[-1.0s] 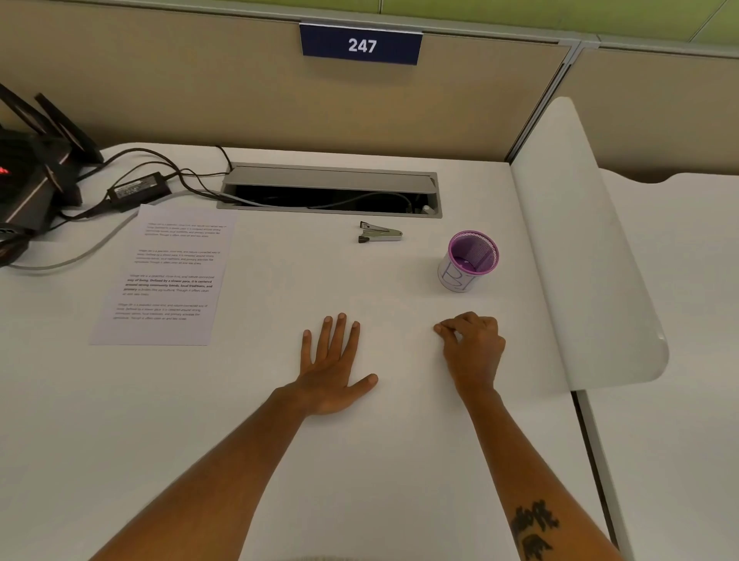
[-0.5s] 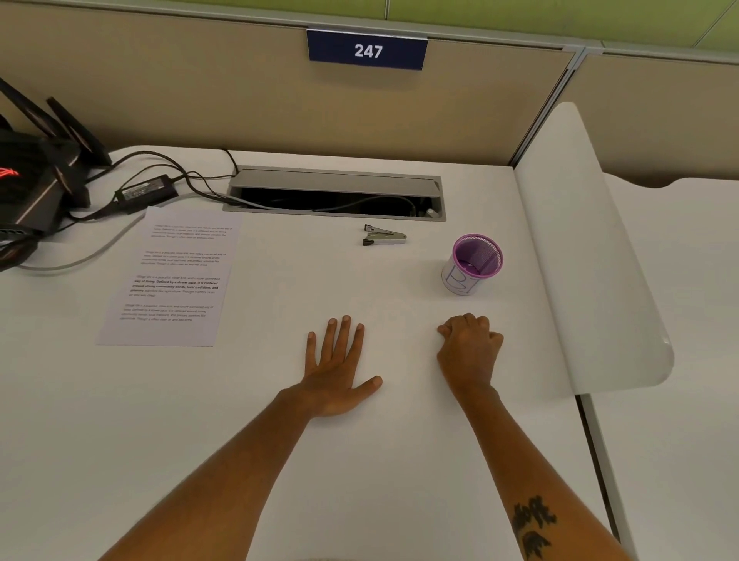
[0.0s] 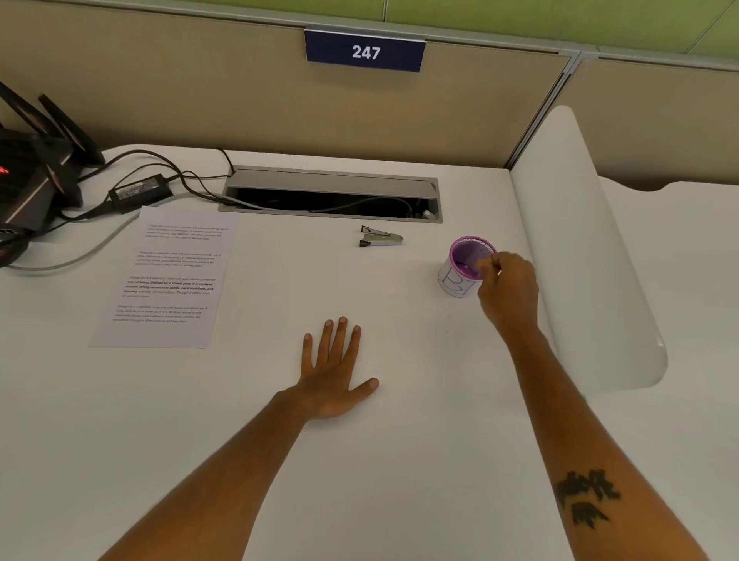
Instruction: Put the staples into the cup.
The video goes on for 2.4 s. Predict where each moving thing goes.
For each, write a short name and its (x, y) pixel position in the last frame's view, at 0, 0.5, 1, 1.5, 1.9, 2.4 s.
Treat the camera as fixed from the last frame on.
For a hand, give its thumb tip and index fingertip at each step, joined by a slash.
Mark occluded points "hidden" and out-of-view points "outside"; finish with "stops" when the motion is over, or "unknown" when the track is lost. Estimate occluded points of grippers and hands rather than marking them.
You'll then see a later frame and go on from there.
right hand: (485, 264)/(481, 274) (491, 262)/(481, 257) (493, 256)/(490, 251) (462, 327)/(462, 324) (447, 334)/(448, 334) (448, 344)/(449, 337)

